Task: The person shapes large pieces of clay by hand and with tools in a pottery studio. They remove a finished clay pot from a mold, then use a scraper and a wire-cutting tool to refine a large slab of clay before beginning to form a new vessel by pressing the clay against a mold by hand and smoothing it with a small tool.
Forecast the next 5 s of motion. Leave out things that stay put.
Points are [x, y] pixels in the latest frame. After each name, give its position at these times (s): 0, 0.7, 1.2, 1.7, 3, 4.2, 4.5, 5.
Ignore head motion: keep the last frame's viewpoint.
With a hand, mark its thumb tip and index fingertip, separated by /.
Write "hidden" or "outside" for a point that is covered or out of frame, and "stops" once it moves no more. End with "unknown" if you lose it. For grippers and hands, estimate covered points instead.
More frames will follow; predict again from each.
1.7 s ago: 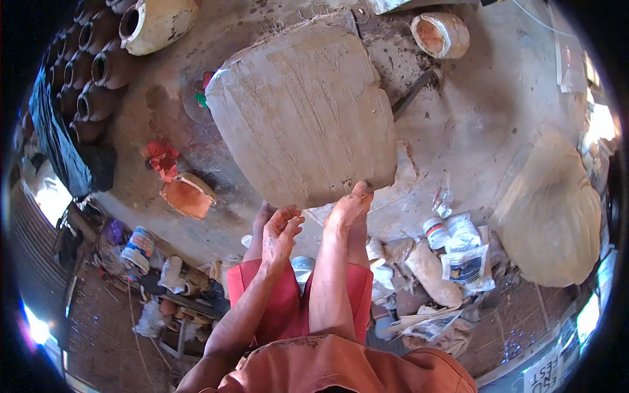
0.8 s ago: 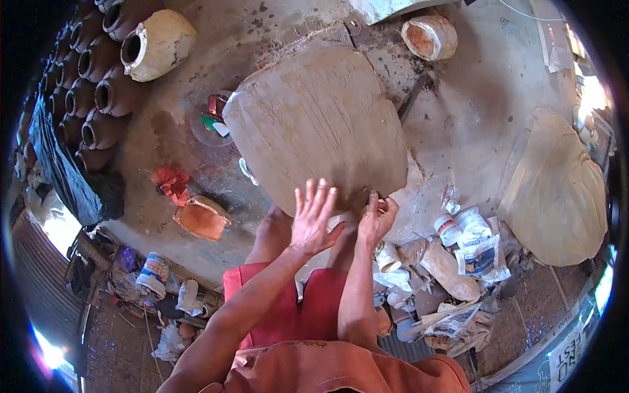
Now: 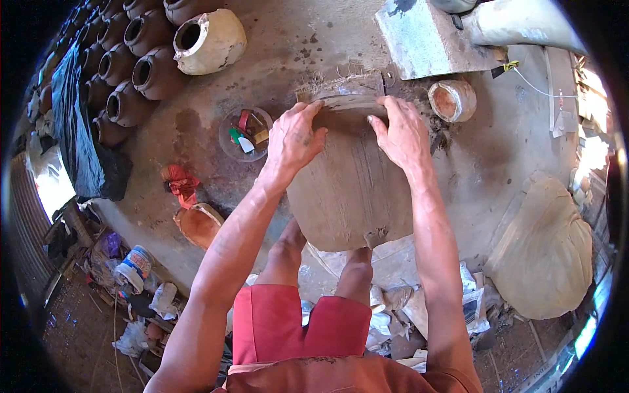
grey clay slab: [349, 177] [359, 194] [393, 307] [400, 363] [238, 323] [204, 222] [204, 224] [206, 217]
left hand: [325, 133]/[318, 101] [349, 226]/[358, 203] [369, 244]/[370, 216] [391, 278]/[399, 279] [224, 309]/[227, 298] [194, 239]/[190, 235] [196, 238]/[188, 233] [190, 231]/[184, 225]
right hand: [375, 116]/[384, 101] [378, 186]/[383, 185] [399, 348]/[408, 336] outside/[397, 389] [248, 370]/[247, 365] [205, 219]/[202, 211] [205, 218]/[204, 211] [168, 181]/[171, 172]

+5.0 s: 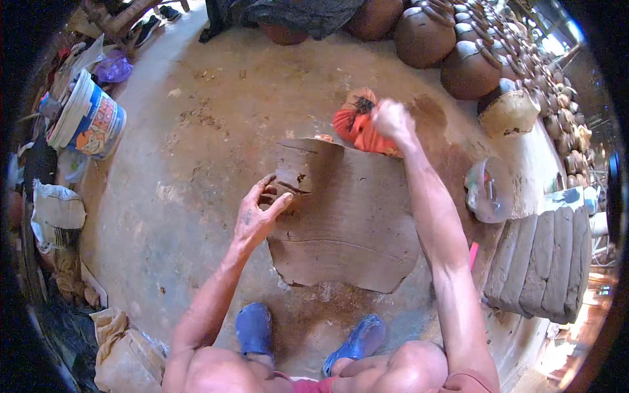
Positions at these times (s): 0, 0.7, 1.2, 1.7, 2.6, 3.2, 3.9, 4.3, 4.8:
grey clay slab: [342, 214] [347, 216] [348, 222] [342, 225] [337, 222] [352, 259] [342, 310] [342, 310] [345, 304]
orange terracotta mold: [324, 140] [386, 150] [384, 153] [379, 157] [376, 162] [290, 234] [284, 285] [284, 285] [289, 260]
left hand: [294, 197]/[276, 176] [311, 190]/[301, 154] [315, 185]/[305, 133] [318, 182]/[313, 133] [303, 185]/[285, 148] [276, 211]/[300, 205] [250, 231]/[266, 182] [252, 286]/[241, 193] [297, 293]/[282, 255]
right hand: [380, 105]/[389, 108] [406, 194]/[415, 178] [404, 192]/[417, 163] [408, 189]/[420, 161] [410, 210]/[430, 179] [417, 270]/[404, 249] [454, 299]/[451, 287] [492, 338]/[517, 300] [361, 327]/[399, 322]

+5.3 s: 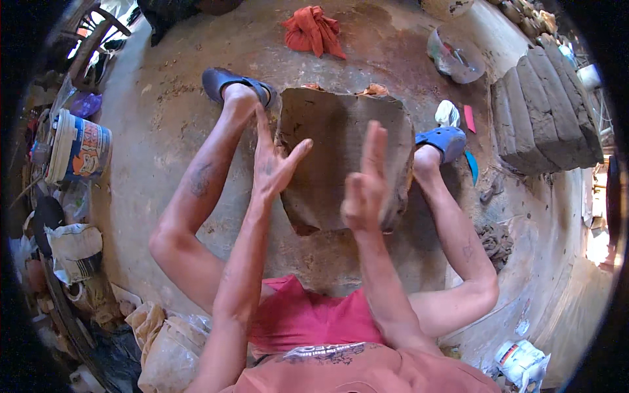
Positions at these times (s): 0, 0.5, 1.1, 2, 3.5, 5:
grey clay slab: [339, 157] [354, 154] [352, 148] [356, 141] [361, 159] [347, 160]
orange terracotta mold: [279, 147] [284, 177] [287, 198] [292, 194] [292, 183] [280, 160]
left hand: [309, 143]/[261, 108] [293, 114]/[288, 90] [300, 118]/[299, 99] [300, 115]/[304, 98] [305, 104]/[300, 82] [395, 151]/[376, 120]
right hand: [345, 170]/[376, 133] [313, 141]/[339, 106] [314, 116]/[346, 89] [344, 81]/[353, 59] [320, 165]/[336, 132] [395, 190]/[425, 159]

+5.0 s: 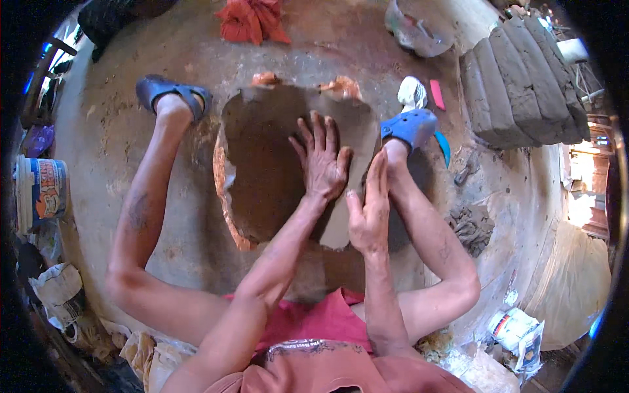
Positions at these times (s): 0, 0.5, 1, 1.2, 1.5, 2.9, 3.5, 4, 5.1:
grey clay slab: [293, 167] [299, 162] [300, 157] [297, 154] [288, 153] [298, 155] [294, 153] [271, 193] [307, 175]
orange terracotta mold: [220, 177] [225, 164] [219, 172] [217, 169] [216, 168] [225, 173] [226, 179] [217, 220] [264, 241]
left hand: [350, 145]/[325, 112] [350, 122]/[316, 91] [344, 110]/[295, 69] [357, 60]/[314, 32] [305, 44]/[311, 21] [375, 133]/[341, 91] [367, 190]/[349, 149] [323, 220]/[300, 161] [228, 188]/[224, 164]
right hand: [353, 193]/[386, 154] [387, 195]/[391, 161] [383, 188]/[382, 175] [376, 186]/[377, 172] [375, 180]/[376, 166] [390, 174]/[386, 162] [380, 161]/[373, 147] [375, 174]/[387, 142] [255, 153]/[264, 112]

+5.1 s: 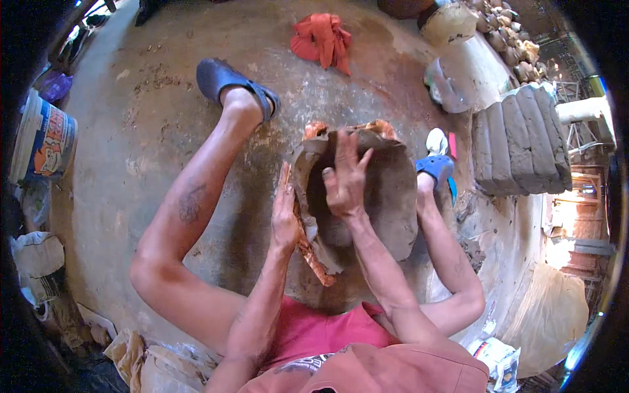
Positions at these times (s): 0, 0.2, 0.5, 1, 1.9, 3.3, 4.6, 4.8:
grey clay slab: [369, 196] [374, 197] [366, 193] [365, 197] [355, 203] [353, 204] [342, 196] [346, 198]
orange terracotta mold: [307, 251] [316, 255] [307, 250] [309, 248] [298, 231] [298, 226] [282, 218] [287, 226]
left hand: [290, 194]/[288, 170] [300, 195]/[298, 172] [297, 195]/[292, 173] [312, 197]/[299, 169] [323, 136]/[314, 127] [331, 137]/[319, 125] [323, 133]/[314, 121] [325, 126]/[317, 120]
right hand: [326, 167]/[344, 132] [334, 151]/[349, 118] [328, 151]/[340, 114] [321, 171]/[341, 138] [365, 135]/[381, 124] [349, 137]/[371, 120] [370, 134]/[382, 126] [367, 135]/[380, 127]

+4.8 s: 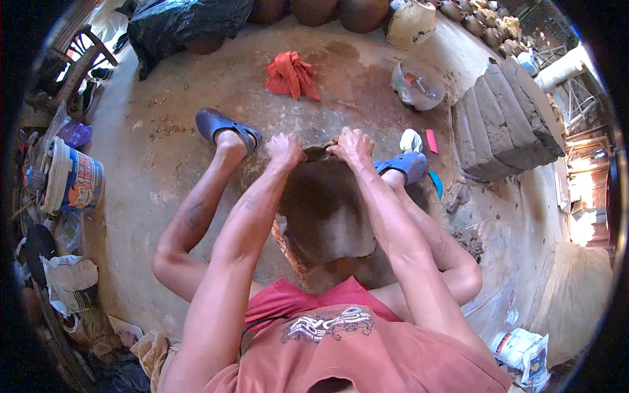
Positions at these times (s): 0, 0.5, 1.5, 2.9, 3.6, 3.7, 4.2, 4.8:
orange terracotta mold: [279, 236] [272, 228] [273, 223] [364, 218] [375, 205] [382, 203] [274, 221] [274, 221]
small lump of clay: hidden hidden hidden hidden hidden hidden [472, 208] [361, 220]
left hand: [297, 150]/[291, 147] [303, 165]/[303, 147] [304, 184]/[311, 152] [298, 194]/[300, 174] [300, 202]/[303, 184] [302, 204]/[305, 186] [431, 192]/[419, 152] [342, 207]/[361, 146]
right hand: [331, 151]/[343, 142] [321, 154]/[317, 153] [330, 172]/[329, 153] [468, 241]/[471, 237] [464, 230]/[470, 229] [466, 229]/[471, 228] [465, 219]/[470, 202] [353, 201]/[351, 151]

